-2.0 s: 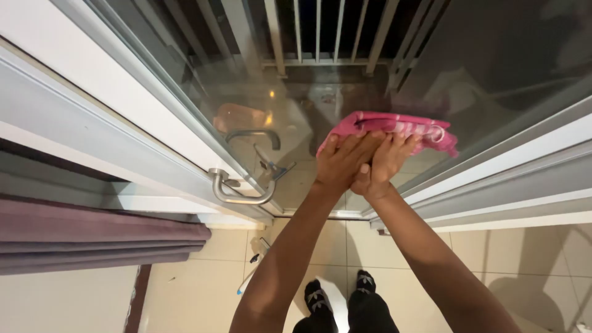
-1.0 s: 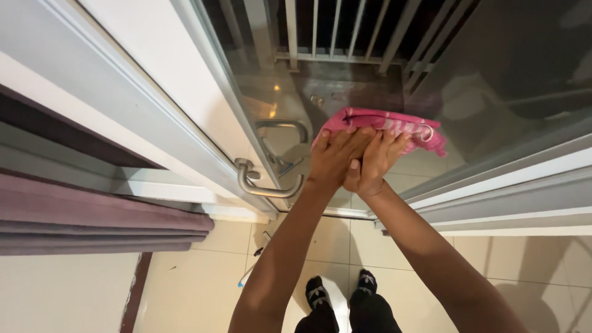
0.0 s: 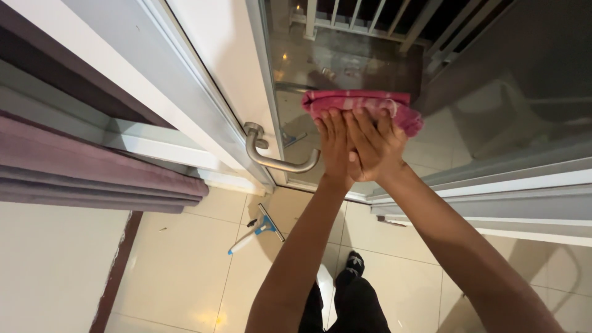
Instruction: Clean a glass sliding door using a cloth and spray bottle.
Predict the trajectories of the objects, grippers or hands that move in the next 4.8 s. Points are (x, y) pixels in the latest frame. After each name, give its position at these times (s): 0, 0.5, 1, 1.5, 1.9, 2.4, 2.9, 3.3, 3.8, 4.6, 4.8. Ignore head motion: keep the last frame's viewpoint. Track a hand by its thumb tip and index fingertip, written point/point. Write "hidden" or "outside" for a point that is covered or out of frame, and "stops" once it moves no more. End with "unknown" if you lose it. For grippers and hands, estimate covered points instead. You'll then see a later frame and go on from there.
pink plaid cloth: (361, 105) (344, 118) (332, 118) (323, 126) (327, 128) (358, 127) (392, 107) (421, 92) (434, 80) (328, 211) (299, 239)
left hand: (363, 138)/(349, 113) (340, 158)/(322, 125) (346, 140)/(318, 125) (332, 148)/(317, 121) (355, 147)/(315, 132) (372, 150)/(343, 129) (398, 136)/(384, 112) (390, 93)/(372, 81) (409, 80)/(402, 63) (291, 202)/(280, 182) (255, 247)/(230, 219)
right hand: (352, 149)/(351, 115) (334, 152)/(333, 129) (326, 148)/(315, 127) (326, 155)/(322, 144) (329, 159)/(329, 148) (370, 157)/(357, 136) (403, 137)/(394, 115) (419, 130)/(428, 86) (425, 121)/(444, 69) (343, 187)/(329, 184) (313, 212)/(304, 210)

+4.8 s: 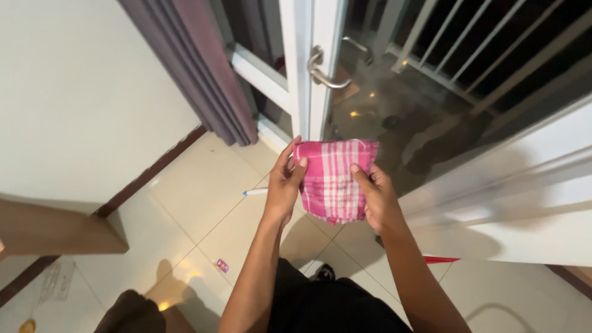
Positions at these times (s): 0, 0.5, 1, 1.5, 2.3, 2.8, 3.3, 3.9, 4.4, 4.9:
pink plaid cloth: (335, 179) (264, 194) (200, 199) (163, 196) (128, 159) (141, 123) (182, 96) (232, 102) (288, 47) outside
left hand: (306, 160)/(299, 138) (230, 188)/(225, 170) (163, 199)/(155, 182) (120, 202)/(111, 186) (88, 167)/(69, 145) (105, 125)/(92, 100) (145, 85)/(145, 55) (207, 81)/(218, 53) (263, 25)/outside outside
right hand: (355, 168)/(349, 165) (293, 184)/(287, 177) (229, 194)/(238, 163) (194, 192)/(190, 174) (160, 156)/(155, 136) (172, 124)/(170, 106) (211, 108)/(217, 91) (250, 124)/(264, 109) (309, 69)/(321, 56) (325, 24)/(339, 12)

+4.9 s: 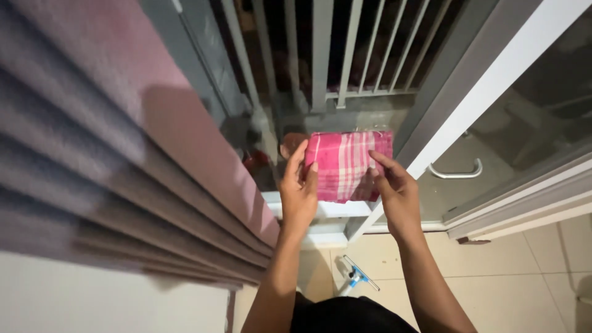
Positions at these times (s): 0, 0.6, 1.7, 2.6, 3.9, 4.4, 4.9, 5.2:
pink plaid cloth: (346, 166) (319, 122) (318, 11) (332, 23) (299, 45) (303, 44) (321, 46) (332, 42)
left hand: (316, 165)/(307, 142) (287, 120)/(283, 104) (289, 18)/outside (329, 48)/(329, 17) (294, 75)/(283, 50) (304, 75)/(285, 52) (327, 81)/(310, 55) (335, 78)/(321, 51)
right hand: (372, 172)/(371, 154) (339, 134)/(345, 116) (337, 27)/outside (325, 62)/(337, 26) (284, 82)/(291, 47) (294, 85)/(295, 53) (320, 84)/(320, 55) (328, 81)/(331, 50)

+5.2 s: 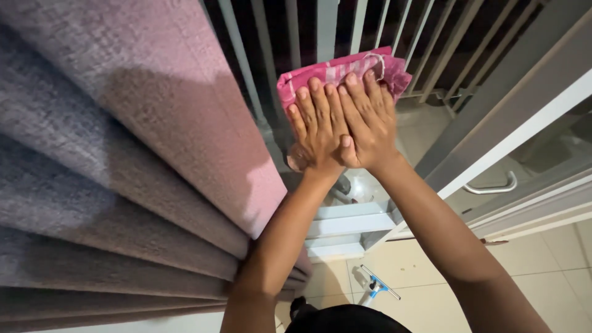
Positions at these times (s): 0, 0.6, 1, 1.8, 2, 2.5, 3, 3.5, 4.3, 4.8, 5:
pink plaid cloth: (342, 77) (344, 75) (361, 77) (366, 124) (365, 141) (358, 169) (351, 176) (350, 159) (354, 82) (358, 111) (357, 134)
left hand: (348, 118)/(328, 87) (347, 112)/(334, 80) (358, 112)/(350, 81) (356, 151)/(359, 125) (356, 168)/(359, 142) (352, 192)/(351, 173) (346, 201)/(343, 181) (345, 181)/(342, 160) (344, 116)/(341, 86) (346, 148)/(346, 118) (345, 167)/(344, 140)
right hand: (344, 130)/(343, 89) (347, 128)/(347, 85) (360, 132)/(363, 86) (360, 171)/(371, 129) (358, 186)/(370, 145) (351, 211)/(362, 175) (344, 216)/(353, 184) (343, 195)/(351, 164) (345, 129)/(355, 88) (344, 157)/(359, 116) (344, 179)/(357, 141)

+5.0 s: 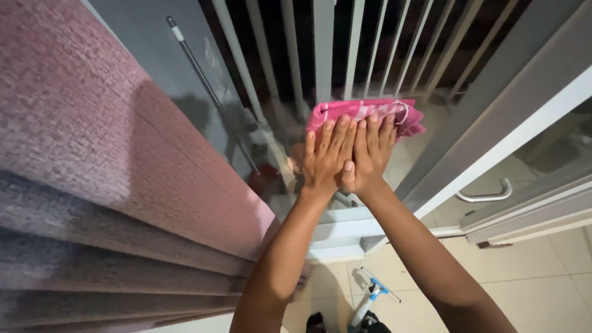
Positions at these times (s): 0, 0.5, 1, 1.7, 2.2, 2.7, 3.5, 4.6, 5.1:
pink plaid cloth: (364, 115) (365, 157) (355, 186) (327, 193) (301, 157) (273, 119) (279, 149) (282, 178) (283, 186)
left hand: (350, 148)/(351, 120) (354, 183)/(354, 162) (347, 207)/(346, 190) (323, 211)/(315, 197) (300, 181)/(290, 162) (275, 146)/(265, 124) (283, 175)/(266, 157) (286, 206)/(272, 185) (285, 214)/(273, 193)
right hand: (349, 158)/(363, 120) (352, 197)/(364, 163) (345, 219)/(354, 190) (319, 226)/(324, 197) (294, 194)/(299, 163) (264, 158)/(268, 123) (271, 183)/(269, 156) (278, 206)/(274, 185) (279, 213)/(274, 195)

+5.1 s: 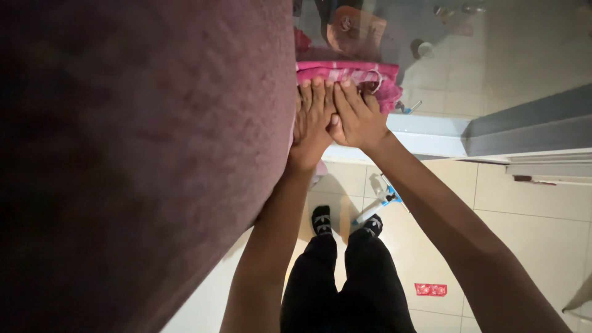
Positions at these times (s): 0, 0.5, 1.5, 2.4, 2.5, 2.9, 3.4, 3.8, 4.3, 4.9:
pink plaid cloth: (347, 78) (349, 88) (348, 95) (359, 88) (361, 86) (377, 71) (373, 85) (366, 97) (366, 103) (369, 104)
left hand: (336, 113)/(328, 82) (341, 120)/(332, 92) (343, 124)/(332, 98) (356, 124)/(346, 92) (357, 123)/(347, 90) (367, 105)/(360, 72) (365, 118)/(355, 90) (355, 125)/(353, 99) (354, 134)/(354, 107) (357, 138)/(359, 108)
right hand: (336, 114)/(336, 88) (339, 122)/(340, 99) (341, 129)/(342, 104) (351, 128)/(356, 99) (353, 128)/(358, 97) (359, 122)/(373, 81) (354, 126)/(368, 93) (349, 131)/(362, 103) (349, 133)/(360, 110) (353, 137)/(367, 108)

